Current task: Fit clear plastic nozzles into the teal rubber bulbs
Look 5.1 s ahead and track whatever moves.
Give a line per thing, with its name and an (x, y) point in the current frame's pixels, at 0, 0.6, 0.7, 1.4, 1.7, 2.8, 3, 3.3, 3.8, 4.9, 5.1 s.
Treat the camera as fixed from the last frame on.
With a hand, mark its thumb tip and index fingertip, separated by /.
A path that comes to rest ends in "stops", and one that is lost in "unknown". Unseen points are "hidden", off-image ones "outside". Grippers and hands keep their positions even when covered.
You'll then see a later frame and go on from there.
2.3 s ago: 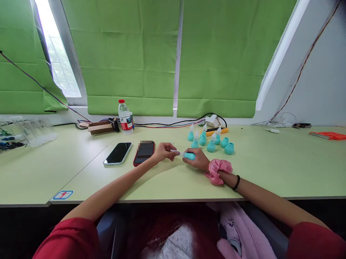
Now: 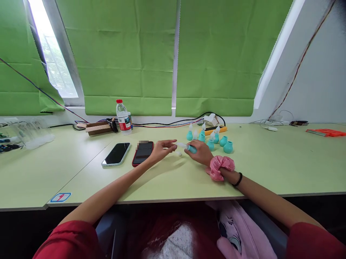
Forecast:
clear plastic nozzle: (184, 146) (198, 143) stops
translucent nozzle tip: (179, 144) (199, 138) stops
left hand: (176, 147)/(177, 141) (169, 154)/(170, 151) (168, 155)/(170, 152) (175, 158)/(179, 156) (163, 144)/(167, 141) (177, 158)/(179, 159) (176, 160)/(179, 161) (172, 163)/(179, 156) (174, 161)/(179, 160) (180, 162)/(179, 162) (179, 162)/(179, 162)
right hand: (186, 150)/(186, 147) (195, 142)/(196, 138) (195, 141)/(197, 134) (180, 164)/(175, 159) (180, 163)/(176, 160) (180, 161)/(179, 161) (180, 161)/(179, 161) (181, 160)/(179, 160) stops

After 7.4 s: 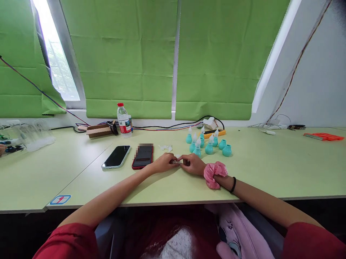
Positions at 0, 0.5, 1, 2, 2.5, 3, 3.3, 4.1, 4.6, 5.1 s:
teal rubber bulb: (227, 150) (227, 150) (227, 150) (225, 152) (224, 152) (223, 148) (223, 127) (178, 163) (177, 160) (177, 158)
clear plastic nozzle: (176, 162) (177, 161) (177, 161) (176, 158) (176, 160) (176, 160) (176, 160) (181, 154) (183, 163) (187, 184)
left hand: (179, 164)/(177, 166) (180, 162)/(179, 160) (181, 164)/(182, 162) (180, 162)/(179, 161) (182, 162)/(180, 162) (182, 162)/(181, 162) (181, 165)/(180, 160) (181, 156)/(178, 154) (183, 164)/(183, 159) (180, 159)/(178, 153)
right hand: (181, 164)/(178, 161) (180, 166)/(180, 164) (180, 165)/(181, 164) (217, 132)/(216, 128) (217, 145)/(218, 140) (222, 146)/(220, 141) (224, 127)/(222, 125) (181, 160)/(178, 150) (182, 155)/(180, 156) (181, 191)/(177, 183)

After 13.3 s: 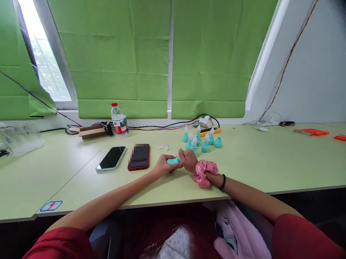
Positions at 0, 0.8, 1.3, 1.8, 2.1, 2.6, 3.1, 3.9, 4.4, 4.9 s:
teal rubber bulb: (172, 162) (170, 157) (162, 148) (166, 155) (166, 155) (167, 158) (168, 156) (168, 163) (171, 150) (178, 151)
clear plastic nozzle: (179, 160) (179, 154) (164, 142) (170, 151) (171, 150) (172, 152) (173, 151) (173, 154) (175, 147) (179, 143)
translucent nozzle tip: hidden hidden hidden (177, 147) (176, 145) (175, 148) (175, 148) (175, 151) (176, 146) (180, 139)
left hand: (183, 166)/(179, 166) (180, 158)/(176, 155) (167, 145)/(167, 145) (172, 154)/(171, 151) (174, 153)/(173, 154) (175, 154)/(175, 155) (175, 153)/(175, 154) (176, 153)/(176, 158) (168, 144)/(172, 142) (161, 159)/(166, 157)

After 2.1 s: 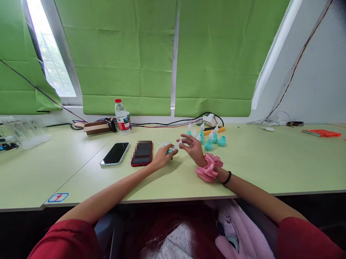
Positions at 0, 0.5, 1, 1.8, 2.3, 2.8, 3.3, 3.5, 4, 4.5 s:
teal rubber bulb: (170, 152) (171, 154) (171, 153) (171, 160) (175, 147) (181, 149) stops
clear plastic nozzle: (175, 147) (176, 149) (176, 148) (177, 151) (179, 144) (183, 141) stops
translucent nozzle tip: (180, 142) (178, 145) (178, 145) (178, 148) (181, 143) (184, 136) stops
left hand: (177, 150)/(177, 151) (178, 151)/(179, 152) (179, 150)/(178, 151) (180, 151)/(180, 155) (171, 141)/(175, 139) (164, 156)/(169, 154) (165, 156)/(171, 155) (169, 155)/(174, 154) (174, 153)/(175, 149) (167, 145)/(176, 139)
right hand: (180, 145)/(181, 136) (180, 144)/(181, 143) (180, 143)/(181, 143) (180, 145)/(181, 145) (180, 145)/(180, 143) (183, 142)/(183, 133) (184, 144)/(184, 133) (178, 151)/(175, 146) (176, 158)/(171, 158) (176, 158)/(173, 159)

